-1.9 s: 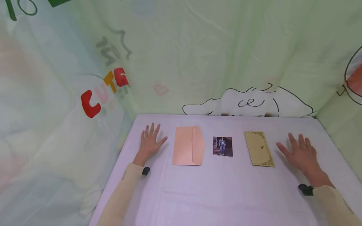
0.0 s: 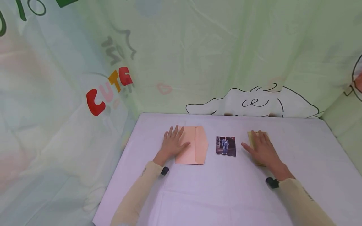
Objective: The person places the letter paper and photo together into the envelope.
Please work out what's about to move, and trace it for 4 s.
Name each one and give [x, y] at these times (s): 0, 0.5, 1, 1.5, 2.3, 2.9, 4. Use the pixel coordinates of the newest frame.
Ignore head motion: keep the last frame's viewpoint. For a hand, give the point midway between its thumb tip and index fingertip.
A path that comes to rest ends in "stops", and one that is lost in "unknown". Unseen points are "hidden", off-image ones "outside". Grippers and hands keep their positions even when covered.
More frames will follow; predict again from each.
right hand: [256, 137] [247, 136] [238, 136] [227, 138] [212, 144] [212, 145] [215, 143]

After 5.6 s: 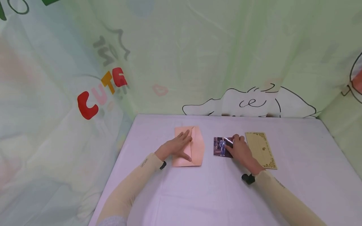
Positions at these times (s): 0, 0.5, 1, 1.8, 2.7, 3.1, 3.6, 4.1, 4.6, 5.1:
small photo of a person: [223, 147] [223, 147] [223, 149] [217, 146] [202, 146] [197, 147] [194, 149] stops
right hand: [238, 142] [238, 140] [241, 141] [233, 137] [219, 137] [213, 139] [205, 140] [198, 141] [200, 140] [217, 140]

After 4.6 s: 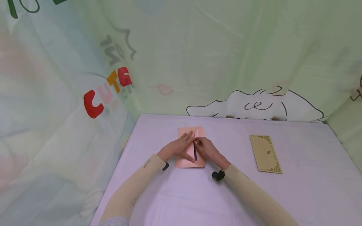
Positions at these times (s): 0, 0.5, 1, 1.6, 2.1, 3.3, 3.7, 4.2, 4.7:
tan letter paper with ornate border: [266, 154] [266, 154] [266, 154] [266, 154] [266, 154] [264, 152] [256, 149] [248, 148] [240, 148]
right hand: [204, 142] [221, 142] [238, 143] [260, 146] [269, 149] [280, 143] [274, 141] [264, 139] [256, 140]

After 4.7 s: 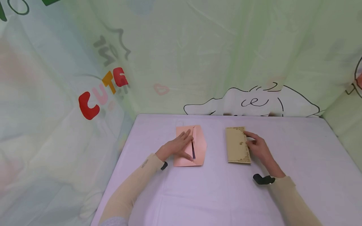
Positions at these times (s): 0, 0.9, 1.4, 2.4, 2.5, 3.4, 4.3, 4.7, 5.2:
tan letter paper with ornate border: [238, 145] [225, 146] [219, 146] [209, 145] [208, 145] [198, 145] [194, 147] stops
right hand: [254, 136] [241, 137] [235, 137] [225, 136] [224, 136] [213, 136] [205, 138] [203, 139] [201, 139]

